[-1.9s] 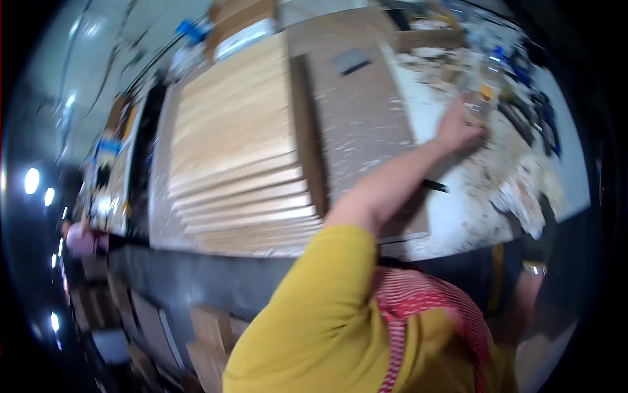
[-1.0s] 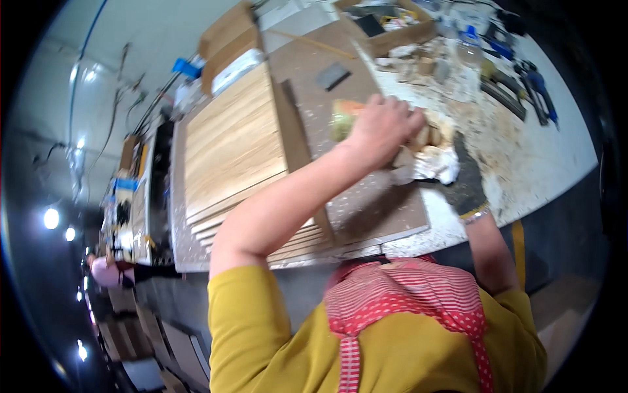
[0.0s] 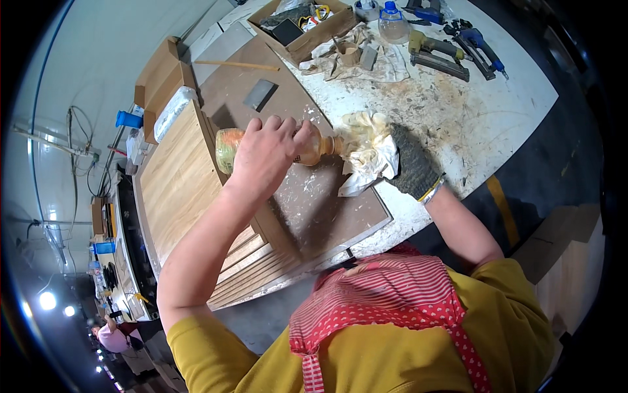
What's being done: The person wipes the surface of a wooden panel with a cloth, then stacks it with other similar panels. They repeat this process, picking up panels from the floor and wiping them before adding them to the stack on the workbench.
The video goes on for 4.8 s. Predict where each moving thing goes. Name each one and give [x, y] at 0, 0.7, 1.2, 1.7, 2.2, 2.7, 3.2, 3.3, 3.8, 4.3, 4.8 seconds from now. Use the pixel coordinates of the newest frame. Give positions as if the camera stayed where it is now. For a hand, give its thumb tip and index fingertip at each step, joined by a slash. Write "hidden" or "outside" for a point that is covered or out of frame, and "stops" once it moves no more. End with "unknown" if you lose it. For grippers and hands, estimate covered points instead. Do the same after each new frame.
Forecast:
plastic bottle with orange cap: [273, 148] [343, 67] [333, 88] stops
stained white cloth: [368, 152] [424, 163] [348, 170] [169, 250] [180, 250] [191, 254] [217, 260] [235, 257] [217, 274] [209, 282] [219, 277]
left hand: [286, 147]/[304, 125] [354, 83]/[325, 65] [168, 198]/[160, 180] [171, 224]/[165, 208] [168, 222]/[165, 207] unknown
right hand: [368, 158]/[363, 126] [431, 180]/[441, 151] [370, 204]/[374, 174] [175, 271]/[174, 263] [185, 270]/[186, 263] [197, 273]/[198, 266] [216, 277]/[214, 271] [229, 269]/[227, 262] [218, 291]/[213, 285] [210, 299]/[212, 293] [218, 290]/[220, 286]

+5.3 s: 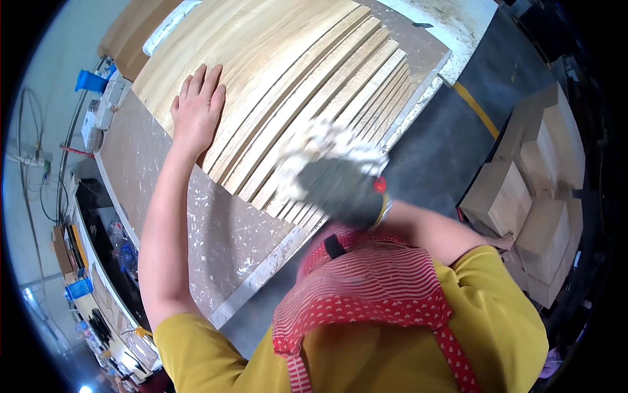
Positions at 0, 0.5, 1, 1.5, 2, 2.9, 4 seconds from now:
stained white cloth: [322, 152] [336, 129] [363, 96] [361, 121] [426, 81] [432, 79] [426, 82]
stack of light wooden panels: [280, 86] [280, 86] [280, 86] [280, 86] [281, 91] [280, 97] [281, 109]
right hand: [319, 175]/[304, 167] [321, 170]/[319, 155] [356, 128]/[354, 118] [357, 159]/[352, 138] [396, 59]/[388, 52] [399, 64]/[391, 50] [406, 80]/[394, 73]

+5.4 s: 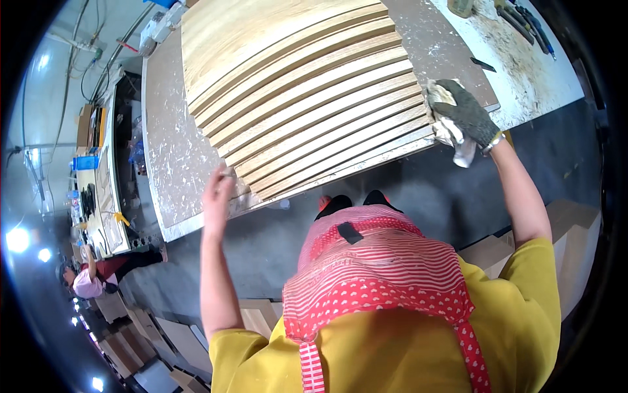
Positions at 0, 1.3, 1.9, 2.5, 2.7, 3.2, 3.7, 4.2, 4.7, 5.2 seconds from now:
stained white cloth: [447, 123] [327, 112] [333, 135] [290, 138] [282, 145] [250, 154] [276, 134] [316, 131] [395, 65] [396, 65]
right hand: [439, 107]/[437, 85] [308, 121]/[313, 110] [300, 122]/[311, 109] [252, 143]/[262, 136] [245, 150]/[254, 144] [225, 175]/[229, 160] [254, 149]/[250, 129] [300, 152]/[295, 134] [385, 90]/[385, 67] [386, 90]/[386, 69]

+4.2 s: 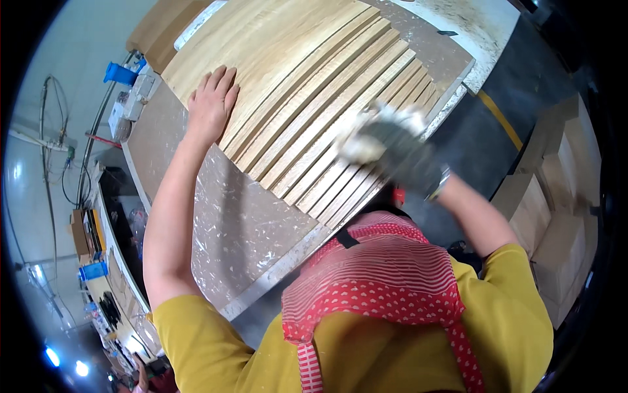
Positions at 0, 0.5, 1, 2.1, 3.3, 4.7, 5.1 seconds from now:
stained white cloth: [375, 133] [407, 58] [406, 58] [402, 68] [403, 68] [431, 67] [455, 64]
left hand: [238, 87]/[234, 69] [337, 130]/[336, 120] [342, 139]/[347, 131] [282, 213]/[276, 207] [272, 209]/[277, 210] [337, 144]/[335, 134] [440, 42]/[435, 47]
right hand: [366, 159]/[355, 143] [408, 81]/[401, 62] [407, 82]/[402, 63] [411, 86]/[403, 66] [410, 82]/[403, 63] [436, 75]/[425, 53] [465, 52]/[457, 40]

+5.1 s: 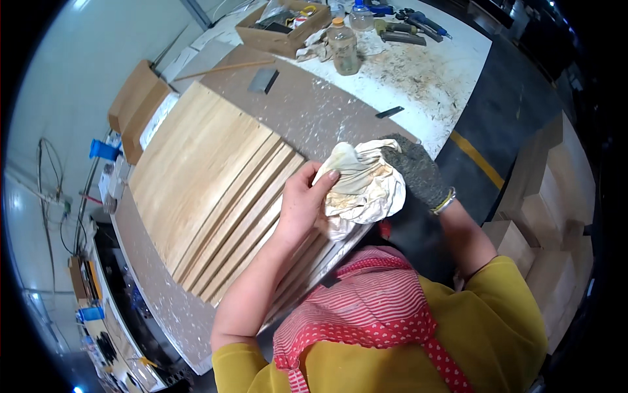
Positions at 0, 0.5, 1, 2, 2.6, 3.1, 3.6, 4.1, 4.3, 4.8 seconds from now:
plastic bottle with orange cap: [343, 48] [343, 48] [373, 70] [338, 82] [350, 56] [352, 63] [352, 63] [352, 63] [352, 63] hidden
stained white cloth: [361, 185] [401, 105] [412, 97] [394, 98] [424, 126] [376, 167] [254, 252] [248, 253] [231, 295] [278, 234]
left hand: [337, 170]/[336, 171] [349, 63]/[324, 58] [369, 82]/[369, 56] [343, 90]/[352, 68] [363, 66]/[335, 56] [177, 195]/[166, 172] [178, 227]/[170, 206] [181, 223]/[172, 202] stops
right hand: [380, 161]/[373, 145] [416, 110]/[401, 103] [423, 104]/[417, 94] [410, 89]/[398, 77] [419, 104]/[412, 94] [398, 180]/[390, 162] [259, 266]/[247, 254] [243, 280]/[237, 265] [244, 301]/[232, 288] [281, 268]/[271, 253]

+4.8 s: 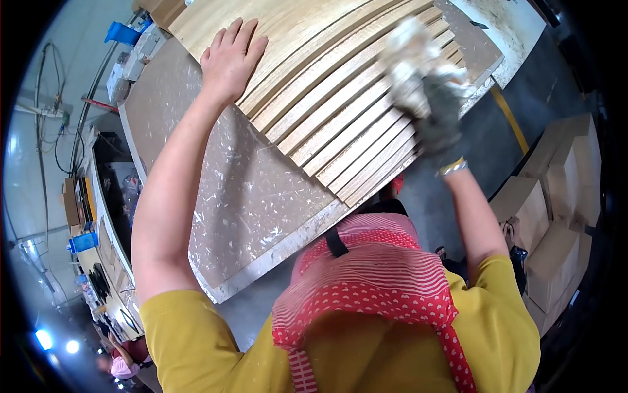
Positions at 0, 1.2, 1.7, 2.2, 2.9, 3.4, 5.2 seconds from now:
stained white cloth: [417, 67] [373, 79] [429, 66] [453, 58] [399, 130] [373, 164] [481, 30]
left hand: [263, 43]/[251, 22] [262, 42]/[251, 20] [260, 42]/[252, 20] [252, 41]/[247, 21] [245, 45]/[241, 25] [245, 44]/[241, 24] [243, 52]/[240, 30]
right hand: [403, 116]/[399, 90] [371, 107]/[373, 90] [414, 112]/[409, 92] [446, 82]/[443, 68] [400, 134]/[403, 119] [394, 157]/[394, 152] [486, 47]/[484, 33]

